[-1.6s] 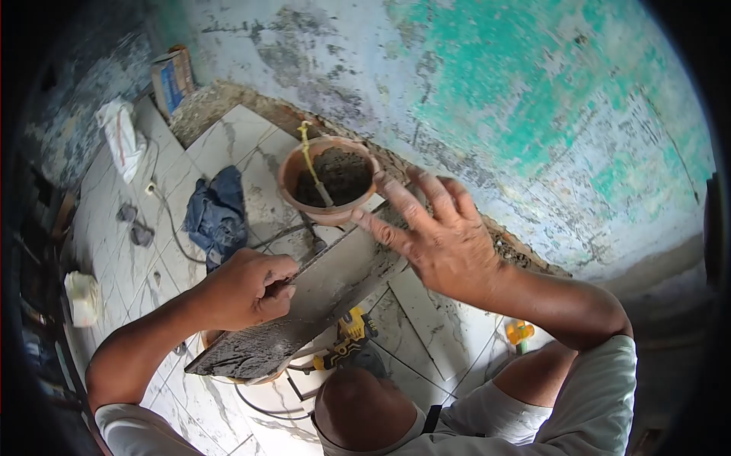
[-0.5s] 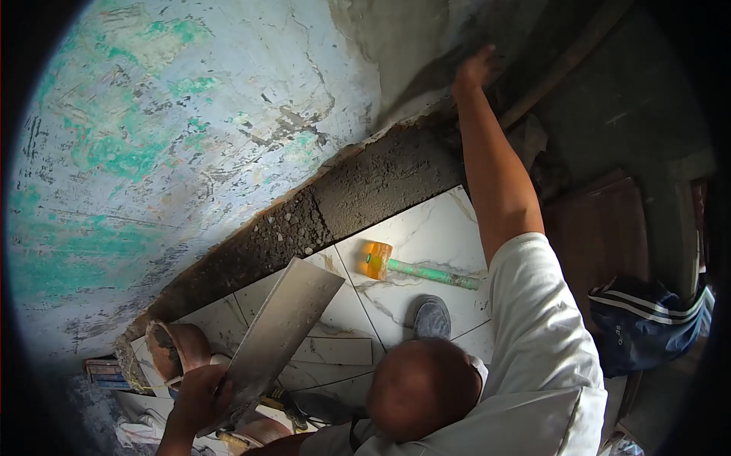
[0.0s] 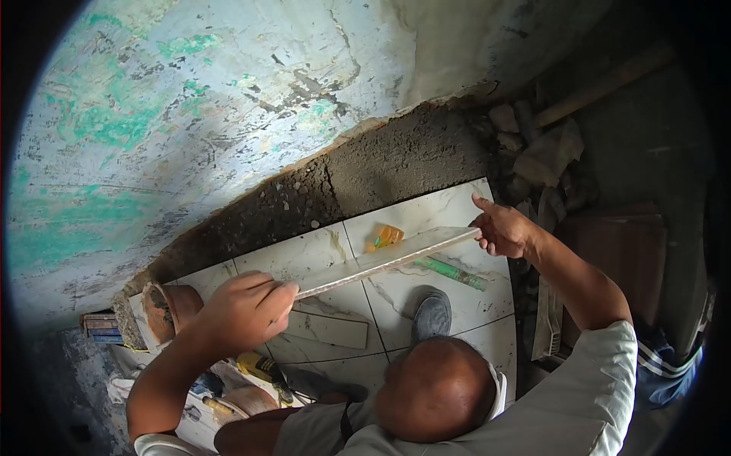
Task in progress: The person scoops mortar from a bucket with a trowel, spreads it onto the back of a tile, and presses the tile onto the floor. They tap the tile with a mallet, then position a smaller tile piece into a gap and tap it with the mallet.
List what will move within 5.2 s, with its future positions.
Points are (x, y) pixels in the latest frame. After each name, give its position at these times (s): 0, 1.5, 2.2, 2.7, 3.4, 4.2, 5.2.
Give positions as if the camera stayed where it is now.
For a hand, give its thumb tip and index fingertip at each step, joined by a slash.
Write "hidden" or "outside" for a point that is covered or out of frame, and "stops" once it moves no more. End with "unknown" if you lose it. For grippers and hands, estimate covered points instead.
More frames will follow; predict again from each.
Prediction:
white marble-patterned cut tile: (383, 260) (283, 318) (285, 325) (409, 246) (403, 165) (403, 162) (395, 162)
left hand: (284, 310)/(293, 291) (278, 357)/(276, 353) (356, 284)/(372, 283) (339, 271)/(339, 272) (337, 187)/(329, 191) (346, 185)/(330, 189) (366, 193)/(351, 161)
right hand: (472, 193)/(470, 231) (368, 256)/(379, 277) unknown

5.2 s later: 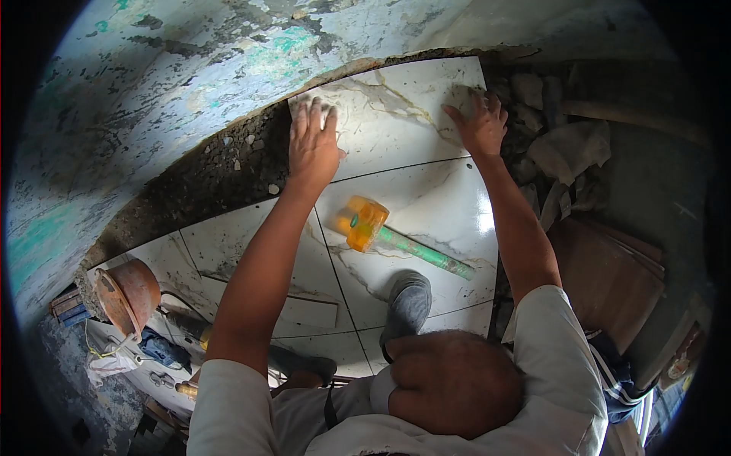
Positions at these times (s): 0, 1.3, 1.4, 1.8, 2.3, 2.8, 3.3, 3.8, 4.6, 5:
orange mallet with green handle: (397, 239) (453, 132) (447, 127) (447, 134) (435, 133) (431, 134) (448, 127) (499, 129) (462, 135) (469, 139)
right hand: (447, 110)/(475, 94) (449, 171)/(466, 152) (447, 167)/(461, 153) (447, 177)/(462, 158) (442, 180)/(456, 156) (438, 178)/(449, 158) (456, 176)/(470, 159) (481, 160)/(485, 154) (458, 170)/(459, 168) (465, 174)/(470, 172)

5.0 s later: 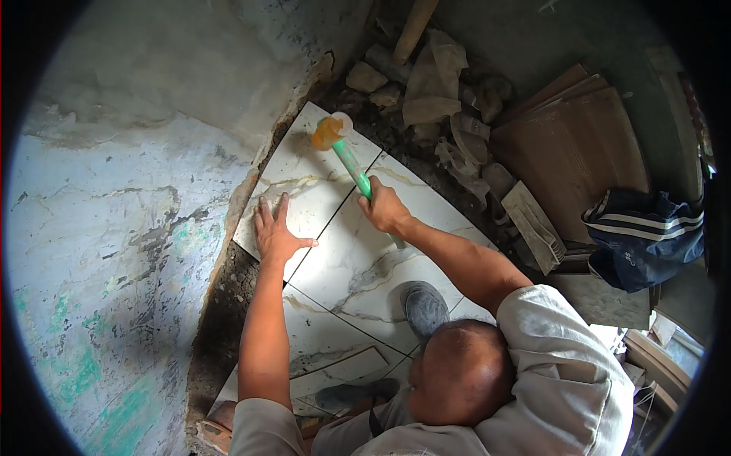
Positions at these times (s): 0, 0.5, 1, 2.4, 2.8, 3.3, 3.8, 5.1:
orange mallet with green handle: (351, 163) (369, 184) (370, 187) (295, 218) (306, 211) (301, 219) (315, 197) (334, 159)
left hand: (312, 245)/(284, 194) (335, 216)/(316, 152) (331, 215)/(312, 151) unknown
right hand: (360, 193)/(368, 186) (388, 216)/(395, 204) (393, 215)/(398, 203) (325, 242)/(335, 227) (322, 243)/(340, 239) (316, 247)/(331, 249) (356, 214)/(361, 202) (368, 181)/(375, 169)

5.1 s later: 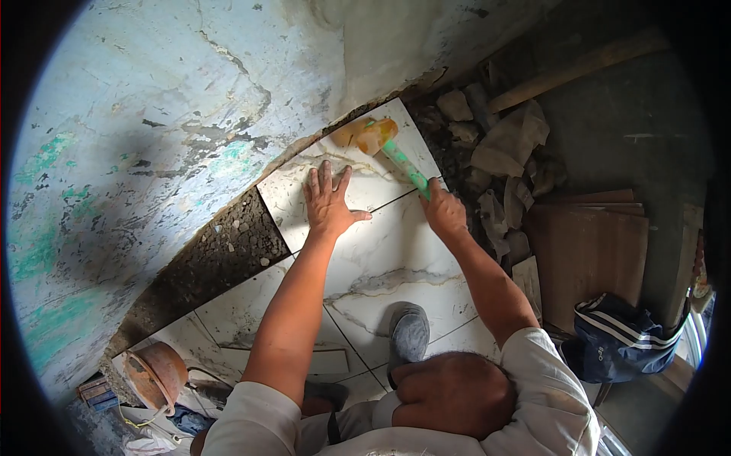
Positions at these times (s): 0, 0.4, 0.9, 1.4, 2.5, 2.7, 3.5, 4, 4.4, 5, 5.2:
orange mallet with green handle: (401, 162) (419, 148) (422, 166) (390, 167) (398, 169) (357, 206) (313, 204) (319, 198) (318, 204) (397, 184) (386, 179)
left hand: (368, 218)/(347, 168) (368, 219)/(347, 168) (362, 218)/(331, 168) (369, 211)/(331, 168) (357, 262)/(317, 240) (358, 262)/(318, 239) (343, 259)/(301, 239) unknown
right hand: (421, 197)/(433, 189) (425, 193)/(439, 190) (401, 202)/(398, 209) (378, 203)/(381, 212) (420, 205)/(433, 192) (376, 226)/(387, 212) (336, 229)/(349, 216) (340, 224)/(354, 213) (338, 234)/(355, 227) (389, 223)/(400, 223) (378, 210)/(385, 219)

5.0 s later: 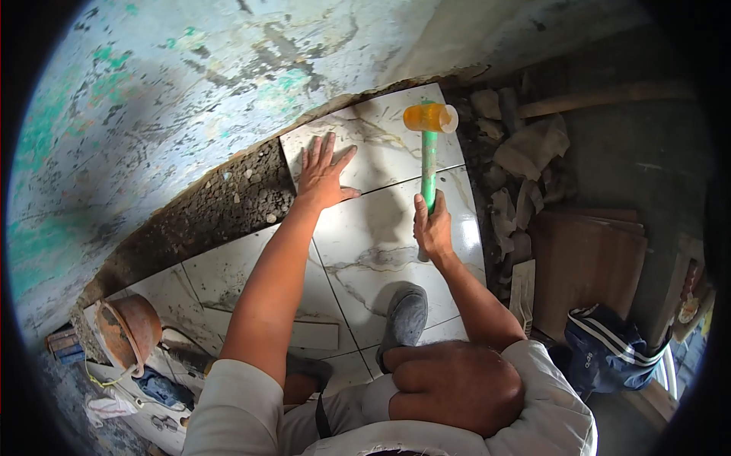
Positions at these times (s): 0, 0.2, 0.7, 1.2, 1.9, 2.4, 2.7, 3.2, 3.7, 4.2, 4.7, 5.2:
orange mallet with green handle: (429, 160) (419, 153) (433, 132) (428, 129) (446, 126) (452, 123) (450, 133) (421, 180) (381, 172) (343, 201) (339, 173) (376, 211)
left hand: (355, 194)/(353, 147) (360, 193)/(357, 144) (366, 192)/(358, 141) (366, 192)/(358, 140) (373, 186)/(374, 128) (383, 169)/(387, 107) (380, 169)/(381, 114) (348, 238)/(322, 205) (324, 237)/(296, 210) unknown
right hand: (416, 196)/(423, 200) (407, 181)/(409, 193) (420, 152)/(420, 164) (418, 154)/(417, 167) (433, 156)/(440, 168) (450, 158)/(459, 164) (447, 169)/(458, 173) (429, 216)/(441, 211) (399, 207)/(410, 192) (365, 232)/(375, 216) (356, 211)/(369, 200) (384, 249)/(397, 243)

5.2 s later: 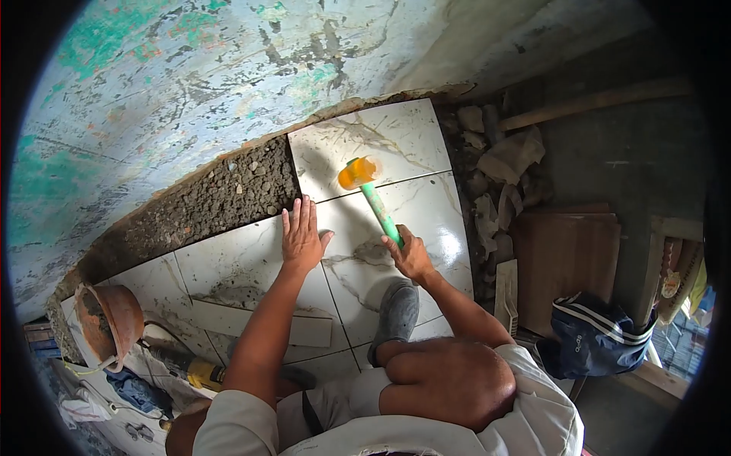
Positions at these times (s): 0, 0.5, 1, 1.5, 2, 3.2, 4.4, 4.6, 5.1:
orange mallet with green handle: (376, 203) (432, 147) (487, 174) (461, 144) (436, 145) (405, 141) (385, 157) (377, 155) (270, 248)
left hand: (330, 235)/(311, 201) (369, 214)/(361, 178) (454, 194)/(451, 158) (408, 142)/(393, 109) unknown
right hand: (383, 237)/(393, 234) (430, 177)/(441, 182) (477, 199)/(483, 212) (457, 173)/(468, 175) (441, 178)/(451, 177) (412, 177)/(423, 177) (399, 188)/(412, 186) (390, 187)/(404, 180) (293, 278)/(295, 264)

